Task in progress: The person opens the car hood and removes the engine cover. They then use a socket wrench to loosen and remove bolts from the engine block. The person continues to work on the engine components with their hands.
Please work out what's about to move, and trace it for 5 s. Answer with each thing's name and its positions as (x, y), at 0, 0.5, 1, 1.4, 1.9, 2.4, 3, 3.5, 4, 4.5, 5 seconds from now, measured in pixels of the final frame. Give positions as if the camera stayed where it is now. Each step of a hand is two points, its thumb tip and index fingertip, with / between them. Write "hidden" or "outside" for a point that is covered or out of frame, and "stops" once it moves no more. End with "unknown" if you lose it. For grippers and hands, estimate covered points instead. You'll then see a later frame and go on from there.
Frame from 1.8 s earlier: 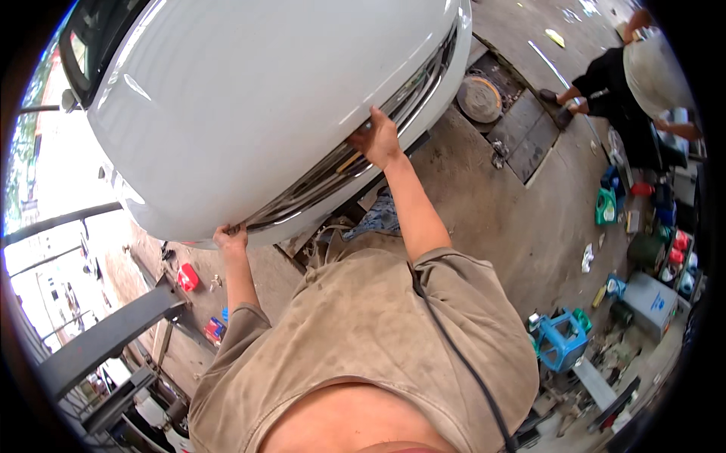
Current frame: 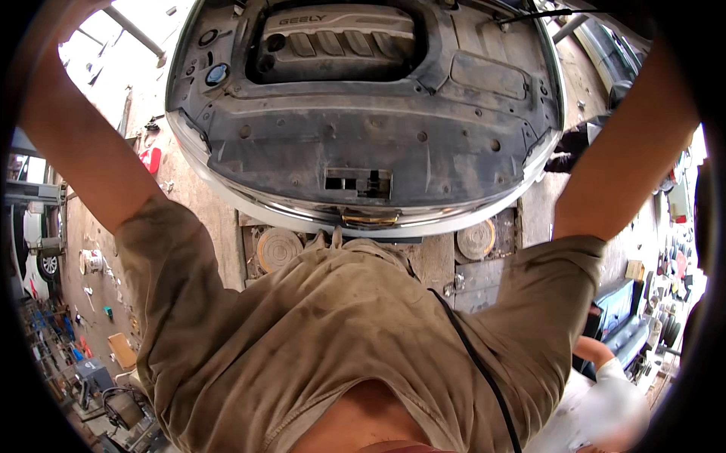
grey Geely engine cover: (337, 43) (337, 43) (337, 43) (337, 43) (339, 45) (341, 31) (329, 30) (344, 25) (443, 81) (452, 116) (443, 102)

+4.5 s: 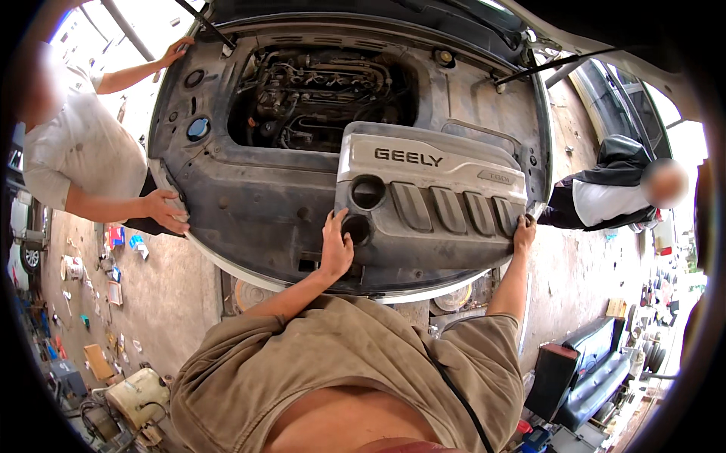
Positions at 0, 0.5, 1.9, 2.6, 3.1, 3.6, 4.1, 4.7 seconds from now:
grey Geely engine cover: (432, 202) (423, 196) (398, 96) stops
left hand: (345, 235)/(344, 210) (281, 190)/(275, 173) (284, 209)/(291, 200) (283, 208)/(289, 201) (282, 206)/(289, 198) (283, 208)/(289, 200) (282, 209)/(289, 200) (264, 112)/(265, 98)
right hand: (522, 216)/(527, 215) (492, 126)/(497, 121) (299, 18)/(301, 22) (311, 20)/(305, 21) (322, 16)/(320, 19) (313, 17)/(323, 15) (321, 18)/(323, 18) (314, 19)/(315, 22)

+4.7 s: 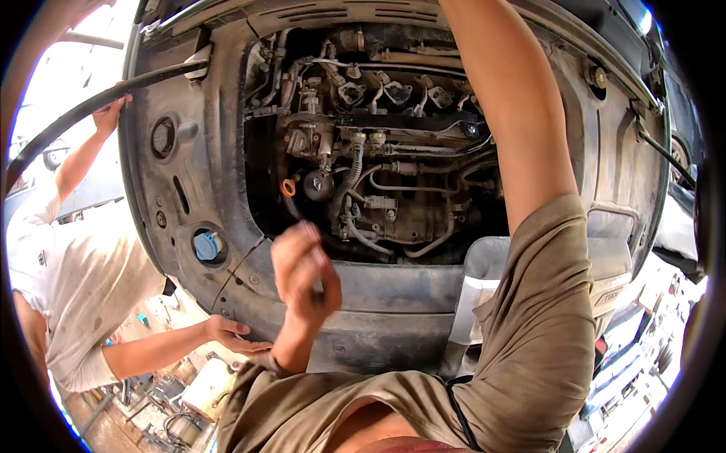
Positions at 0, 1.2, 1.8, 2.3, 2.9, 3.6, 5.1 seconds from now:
small metal socket wrench: hidden hidden hidden hidden outside (328, 132) (356, 130)
left hand: (323, 259)/(319, 249) outside outside outside outside (311, 115)/(326, 113) (345, 106)/(357, 109)
right hand: outside outside outside outside outside (390, 76)/(379, 66) (374, 74)/(375, 66)

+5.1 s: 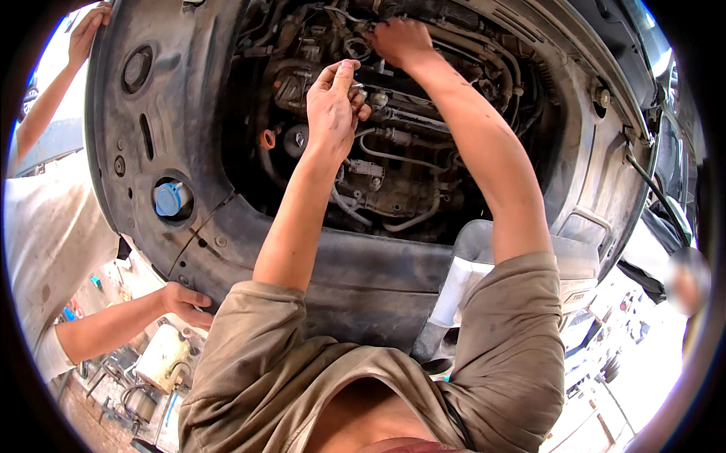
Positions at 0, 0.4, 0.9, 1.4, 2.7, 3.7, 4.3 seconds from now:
small metal socket wrench: (354, 88) (356, 86) (350, 84) (360, 77) (381, 75) hidden hidden
left hand: (347, 61)/(359, 66) (349, 61)/(361, 67) (343, 60)/(344, 64) (370, 66)/(361, 61) (382, 85)/(379, 73) (399, 71)/(391, 60) (391, 61)/(376, 54)
right hand: (373, 37)/(375, 31) (373, 40)/(375, 34) (375, 41)/(375, 35) (379, 97)/(360, 67) (431, 58)/(427, 52) (422, 57)/(421, 52) (417, 50)/(417, 47)

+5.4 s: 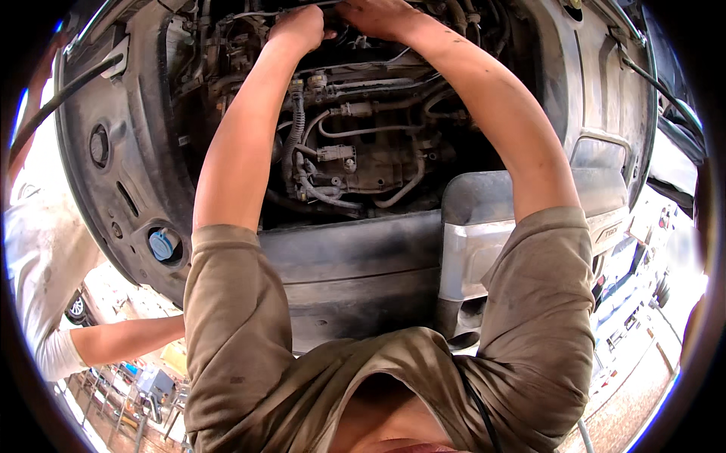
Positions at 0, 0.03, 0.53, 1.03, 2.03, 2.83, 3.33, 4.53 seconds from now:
left hand: (324, 33)/(310, 26) (326, 33)/(311, 25) (336, 30)/(313, 22) (345, 28)/(320, 23) (337, 33)/(324, 26) (343, 36)/(320, 28) (340, 33)/(323, 27) (387, 18)/(378, 4)
right hand: (350, 16)/(342, 6) (352, 15)/(344, 7) (352, 13)/(345, 11) (355, 15)/(347, 10) (339, 22)/(344, 13) (344, 19)/(344, 14) (344, 21)/(347, 18) (425, 7)/outside

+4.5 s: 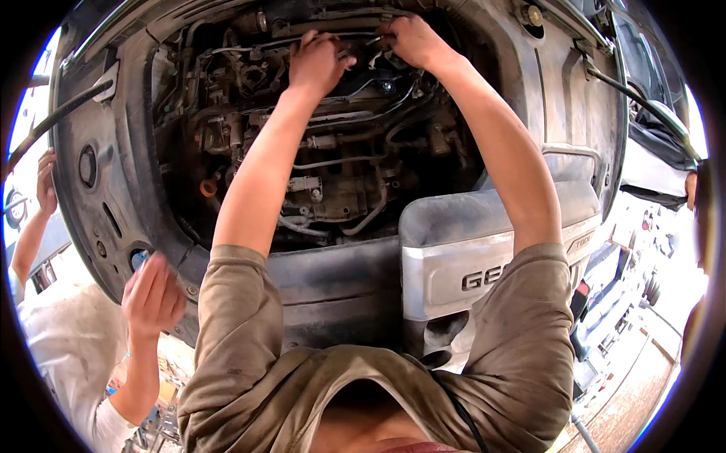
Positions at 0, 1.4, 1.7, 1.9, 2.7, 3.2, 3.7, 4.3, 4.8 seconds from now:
left hand: (350, 52)/(342, 39) (351, 62)/(346, 60) (348, 63)/(343, 58) (349, 62)/(344, 59) (351, 65)/(346, 59) (354, 69)/(344, 61) (352, 68)/(343, 63) stops
right hand: (385, 40)/(378, 30) (361, 42)/(362, 39) (356, 46)/(352, 38) (354, 45)/(354, 36) (368, 50)/(365, 46) (361, 56)/(362, 46) stops

